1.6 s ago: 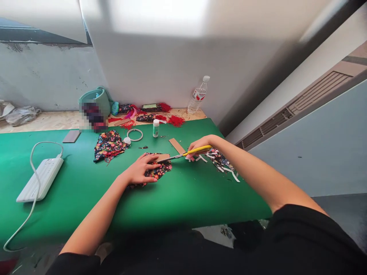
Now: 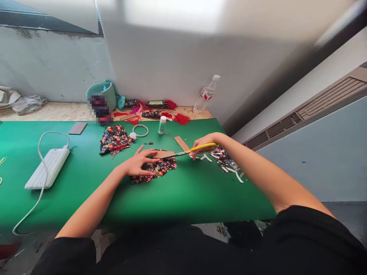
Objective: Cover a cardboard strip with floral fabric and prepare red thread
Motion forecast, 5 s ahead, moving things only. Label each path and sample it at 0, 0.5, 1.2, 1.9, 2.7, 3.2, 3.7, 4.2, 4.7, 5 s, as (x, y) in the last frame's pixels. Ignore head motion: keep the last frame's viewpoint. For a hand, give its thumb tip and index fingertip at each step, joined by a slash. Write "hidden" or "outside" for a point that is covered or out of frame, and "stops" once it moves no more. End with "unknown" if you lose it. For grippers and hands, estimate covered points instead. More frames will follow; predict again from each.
yellow and red scissors: (188, 152) (188, 152) (189, 152) (189, 153) (187, 150) (186, 150) (186, 151) (185, 150) (184, 150) (196, 152)
right hand: (189, 156)/(197, 160) (191, 156)/(194, 157) (187, 154)/(194, 158) (187, 155)/(194, 159) (186, 154)/(190, 157) (184, 154)/(189, 158) (183, 154)/(188, 158) (181, 154)/(188, 157) (180, 156)/(186, 157) (194, 155)/(202, 159)

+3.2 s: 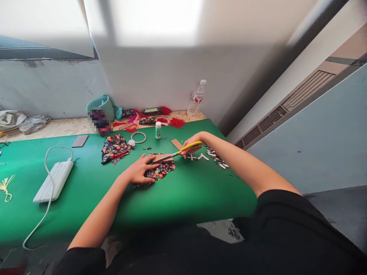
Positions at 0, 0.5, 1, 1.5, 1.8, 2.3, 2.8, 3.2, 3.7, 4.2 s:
yellow and red scissors: (181, 151) (181, 152) (181, 151) (180, 151) (190, 152) (181, 149) (180, 146) (184, 151) stops
large floral fabric piece: hidden hidden (158, 171) (158, 171) (158, 171) (158, 170) (154, 174) (148, 176) (154, 161) (153, 161)
right hand: (181, 154)/(187, 159) (179, 155)/(186, 158) (178, 155)/(185, 158) (177, 157)/(184, 158) (189, 155)/(198, 158) (181, 151)/(189, 152) (171, 152)/(172, 150) (155, 168)/(152, 164) (156, 158)/(158, 157) (157, 161)/(157, 153)

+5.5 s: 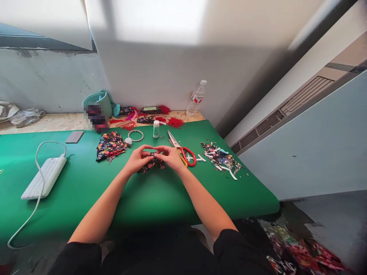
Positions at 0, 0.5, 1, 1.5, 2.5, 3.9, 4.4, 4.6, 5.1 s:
large floral fabric piece: (152, 163) (155, 155) (158, 159) (155, 157) (154, 160) (151, 160) (155, 155) (155, 152) (151, 157)
left hand: (157, 157)/(154, 150) (154, 155)/(153, 148) (154, 151)/(153, 150) (153, 151)/(154, 149) (153, 150)/(150, 144) (153, 150)/(151, 146) (159, 161)/(158, 158) (158, 158)/(157, 155) (154, 153)/(150, 148)
right hand: (154, 156)/(154, 149) (157, 151)/(160, 152) (158, 149)/(161, 149) (156, 152)/(159, 152) (156, 152)/(158, 151) (152, 157)/(153, 158) (156, 151)/(158, 150) (156, 151)/(158, 151) (151, 159)/(152, 156)

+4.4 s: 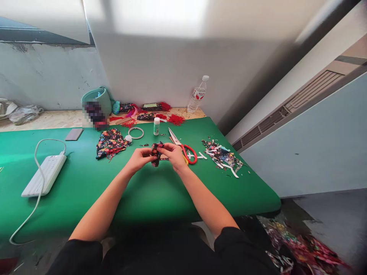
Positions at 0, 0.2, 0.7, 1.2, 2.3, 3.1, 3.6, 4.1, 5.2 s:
large floral fabric piece: (156, 153) (156, 150) (151, 155) (151, 155) (151, 152) (153, 153) (150, 152) (114, 140) (111, 141)
left hand: (160, 158)/(159, 156) (159, 155)/(157, 153) (154, 151)/(150, 145) (153, 151)/(154, 147) (153, 151)/(153, 148) (155, 154)/(153, 145) (152, 150)/(150, 145) (124, 139)/(122, 131) (153, 160)/(160, 152)
right hand: (156, 149)/(158, 147) (156, 149)/(159, 149) (151, 157)/(152, 154) (151, 161)/(151, 159) (154, 158)/(154, 155) (154, 155)/(156, 152) (153, 158)/(155, 149) (168, 147)/(170, 143) (164, 159)/(163, 153)

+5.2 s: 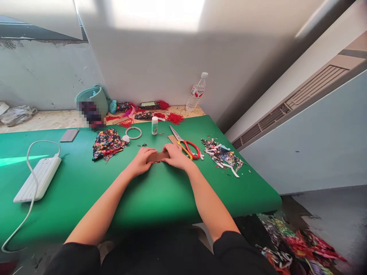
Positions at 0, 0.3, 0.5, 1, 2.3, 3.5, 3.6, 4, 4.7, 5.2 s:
brown cardboard strip: (157, 157) (157, 154) (156, 150) (146, 143) (153, 153) (153, 156) (154, 156) (157, 164) (158, 165) (157, 168)
floral fabric strip: (158, 161) (158, 159) (156, 157) (169, 145) (173, 150) (152, 153) (153, 154) (156, 163) (157, 163) (157, 168)
floral fabric strip: hidden hidden hidden (172, 147) (175, 155) (175, 169) (176, 170) (178, 170) (179, 171) (177, 166)
left hand: (151, 161)/(159, 153) (154, 156)/(156, 150) (155, 155)/(154, 154) (146, 146)/(144, 146) (153, 157)/(151, 153) (151, 150)/(151, 148) (153, 152)/(151, 147) (152, 162)/(152, 153) (152, 161)/(155, 157) (150, 168)/(163, 155)
right hand: (163, 160)/(162, 154) (161, 153)/(162, 151) (160, 151)/(164, 144) (169, 140)/(173, 140) (170, 145)/(169, 143) (155, 159)/(156, 158) (156, 160)/(156, 159) (160, 163)/(161, 162) (160, 162)/(163, 162) (164, 152)/(164, 150)

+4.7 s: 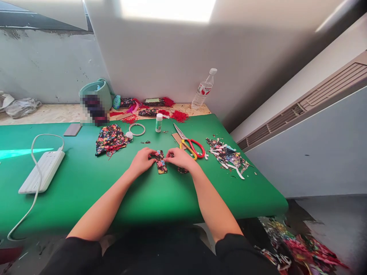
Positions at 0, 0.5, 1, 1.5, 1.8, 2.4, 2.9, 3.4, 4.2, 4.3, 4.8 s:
brown cardboard strip: (161, 163) (160, 166) (155, 153) (159, 163) (160, 163) (159, 163) (160, 158) (157, 151) (162, 166) stops
floral fabric strip: (161, 161) (160, 166) (155, 152) (159, 163) (160, 162) (159, 162) (160, 157) (157, 150) (162, 165) (162, 167) (163, 170)
floral fabric strip: (182, 170) (181, 164) (181, 163) (181, 167) (180, 168) (179, 168) (178, 167) (173, 170) (177, 168) (177, 167) (166, 151)
left hand: (155, 159)/(158, 154) (153, 166)/(167, 153) (156, 154)/(154, 153) (154, 154)/(152, 155) (157, 166)/(159, 153) (157, 175)/(155, 138) (159, 169)/(157, 137) (152, 147)/(149, 145) (160, 161)/(159, 151) (159, 162)/(160, 155) (166, 161)/(164, 152)
right hand: (164, 160)/(167, 160) (168, 150)/(168, 148) (166, 146)/(166, 147) (164, 151)/(166, 151) (164, 157)/(163, 151) (162, 156)/(160, 152) (164, 150)/(163, 144) (157, 164)/(160, 166) (163, 158)/(161, 154) (162, 157)/(162, 151) (168, 149)/(166, 138)

